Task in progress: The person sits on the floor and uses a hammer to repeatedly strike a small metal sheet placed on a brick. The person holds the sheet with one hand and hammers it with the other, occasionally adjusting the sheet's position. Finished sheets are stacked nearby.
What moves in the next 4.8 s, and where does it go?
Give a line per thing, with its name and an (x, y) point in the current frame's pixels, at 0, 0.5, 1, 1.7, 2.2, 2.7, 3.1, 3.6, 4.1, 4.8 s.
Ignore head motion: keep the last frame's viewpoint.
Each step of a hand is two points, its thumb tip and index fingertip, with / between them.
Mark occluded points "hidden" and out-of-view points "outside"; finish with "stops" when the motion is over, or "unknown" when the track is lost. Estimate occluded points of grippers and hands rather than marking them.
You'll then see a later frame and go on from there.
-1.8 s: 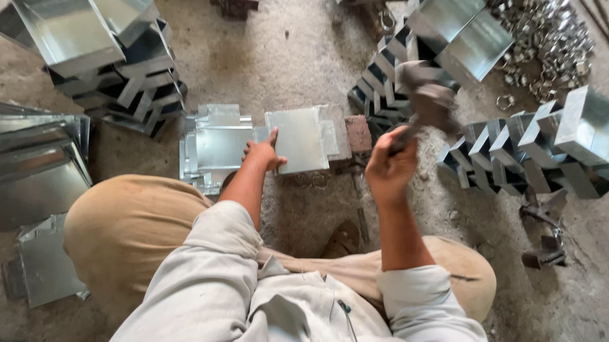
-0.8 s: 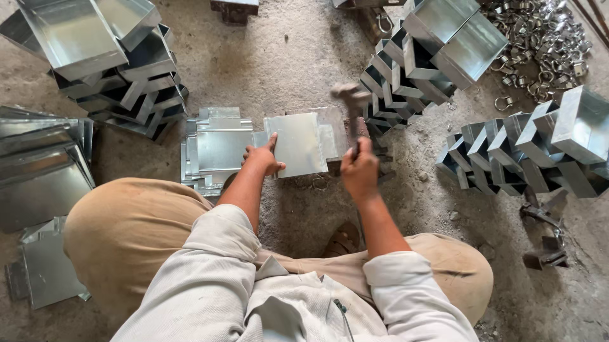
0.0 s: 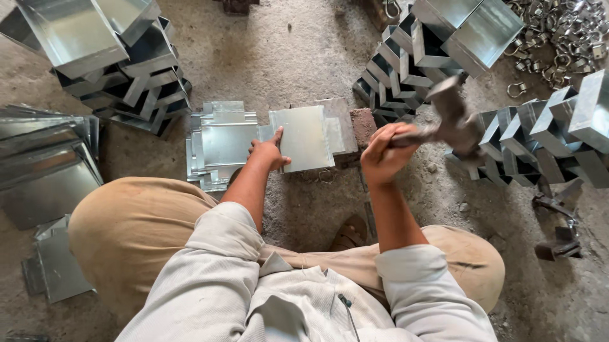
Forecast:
ball-peen hammer: (438, 131) (424, 104) (364, 92) (352, 102) (346, 133) (392, 113) (455, 127) (404, 126) (439, 119) (457, 159)
notched flat metal sheet: (301, 139) (300, 140) (301, 139) (302, 139) (292, 139) (290, 122) (311, 120) (304, 124) (295, 125) (298, 123)
left hand: (291, 163)/(280, 127) (287, 165)/(278, 129) (286, 165)/(279, 130) (287, 166)/(280, 128) (265, 141)/(235, 111) (295, 93)/(290, 99) (320, 164)/(319, 132) (284, 127)/(243, 108) (275, 134)/(247, 129) (279, 133)/(252, 128)
right hand: (384, 130)/(389, 132) (376, 130)/(383, 127) (356, 129)/(362, 127) (349, 136)/(355, 129) (344, 161)/(343, 161) (373, 149)/(368, 144) (426, 133)/(426, 145) (387, 140)/(380, 148) (421, 155)/(400, 145) (435, 178)/(409, 159)

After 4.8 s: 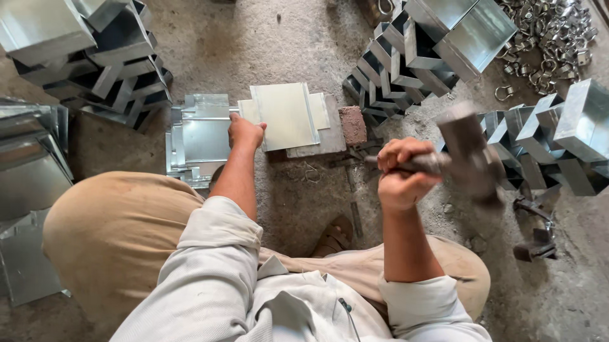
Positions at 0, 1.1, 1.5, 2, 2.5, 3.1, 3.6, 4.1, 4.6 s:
ball-peen hammer: (447, 162) (426, 116) (346, 121) (325, 150) (342, 138) (369, 144) (438, 174) (480, 135) (383, 96)
notched flat metal sheet: (285, 116) (282, 116) (282, 116) (284, 123) (287, 119) (286, 121) (288, 123) (289, 123) (289, 129)
right hand: (425, 180)/(399, 159) (412, 150)/(386, 139) (349, 143)/(345, 151) (330, 154)/(335, 169) (343, 156)/(344, 154) (353, 164)/(348, 155) (402, 170)/(385, 155) (425, 160)/(399, 140) (376, 140)/(369, 139)

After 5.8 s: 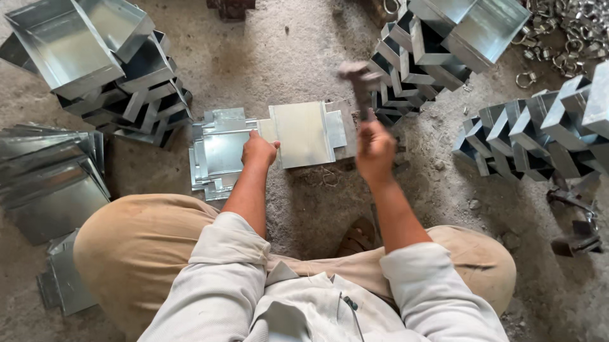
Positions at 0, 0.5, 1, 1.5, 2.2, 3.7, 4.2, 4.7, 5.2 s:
ball-peen hammer: (363, 95) (340, 124) (334, 138) (388, 133) (338, 128) (380, 74) (344, 103) (333, 121) (387, 103)
right hand: (365, 128)/(362, 134) (346, 141)/(353, 153) (338, 148)/(347, 156) (358, 148)/(360, 143) (340, 144)/(344, 148) (366, 119)/(367, 123) (346, 131)/(352, 135) (343, 141)/(350, 140) (362, 127)/(364, 127)

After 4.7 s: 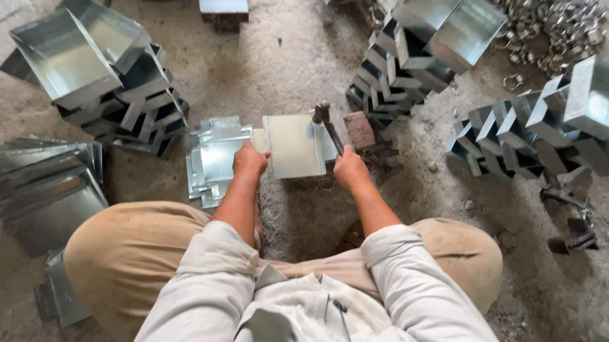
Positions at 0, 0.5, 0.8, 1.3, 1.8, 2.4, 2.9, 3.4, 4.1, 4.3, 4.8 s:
ball-peen hammer: (330, 128) (381, 109) (338, 105) (338, 127) (362, 147) (386, 119) (361, 94) (347, 105) (330, 135) (352, 110) (349, 116)
notched flat metal sheet: (294, 145) (296, 146) (294, 146) (293, 145) (295, 152) (274, 150) (280, 141) (284, 140) stops
left hand: (269, 153)/(252, 147) (269, 153)/(252, 148) (269, 154)/(251, 148) (269, 154)/(245, 145) (266, 147)/(261, 152) (251, 155)/(223, 148) (260, 147)/(230, 125) (266, 147)/(232, 126) (266, 145)/(230, 122) (266, 146)/(231, 123) (267, 144)/(233, 128)
right hand: (340, 147)/(347, 146) (357, 133)/(359, 133) (345, 143)/(351, 133) (345, 162)/(352, 152) (352, 149)/(351, 163) (377, 148)/(386, 142) (354, 119)/(358, 110) (341, 126)/(350, 115) (336, 144)/(343, 132) (347, 131)/(355, 121) (347, 138)/(356, 126)

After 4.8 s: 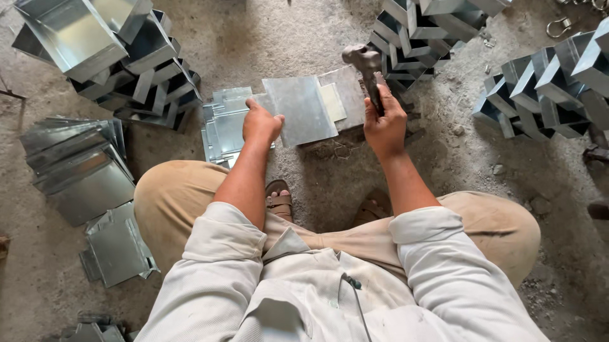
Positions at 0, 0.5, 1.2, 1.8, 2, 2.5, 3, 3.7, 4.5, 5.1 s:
ball-peen hammer: (368, 79) (365, 92) (369, 112) (438, 77) (422, 75) (522, 87) (356, 112) (467, 66) (546, 122) (553, 88)
notched flat metal sheet: (300, 110) (300, 113) (297, 112) (320, 111) (318, 112) (305, 108) (303, 107) (310, 111) (312, 115) (314, 113)
left hand: (281, 118)/(245, 103) (281, 119)/(246, 106) (268, 111)/(249, 102) (273, 121)/(277, 98) (280, 136)/(259, 104) (287, 121)/(273, 125) (286, 120)/(265, 124) (292, 124)/(274, 132) (294, 127)/(280, 137) (294, 126)/(279, 134)
right hand: (368, 103)/(377, 89) (366, 115)/(370, 104) (374, 130)/(379, 121) (419, 94)/(423, 93) (408, 97)/(415, 95) (458, 105)/(469, 97) (364, 134)/(369, 123) (425, 103)/(424, 100) (439, 111)/(450, 107) (452, 101)/(459, 102)

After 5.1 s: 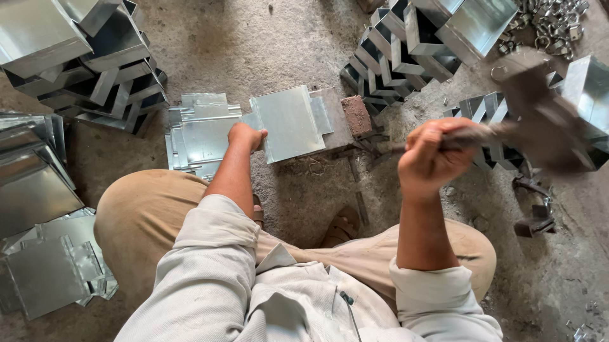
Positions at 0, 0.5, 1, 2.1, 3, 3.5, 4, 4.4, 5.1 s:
ball-peen hammer: (509, 131) (397, 103) (345, 117) (361, 129) (402, 95) (348, 109) (335, 125) (442, 130) (394, 132)
notched flat metal sheet: (287, 123) (287, 132) (285, 129) (284, 130) (281, 133) stops
left hand: (266, 134)/(248, 139) (264, 139)/(246, 143) (263, 138)/(244, 140) (263, 140)/(219, 118) (257, 146)/(241, 114) stops
right hand: (431, 130)/(437, 132) (380, 131)/(380, 133) (350, 143)/(354, 141) (353, 148)/(356, 144) (376, 127)/(380, 128) (349, 143)/(354, 139) (337, 146)/(343, 143) (396, 126)/(392, 126) (360, 132)/(362, 135)

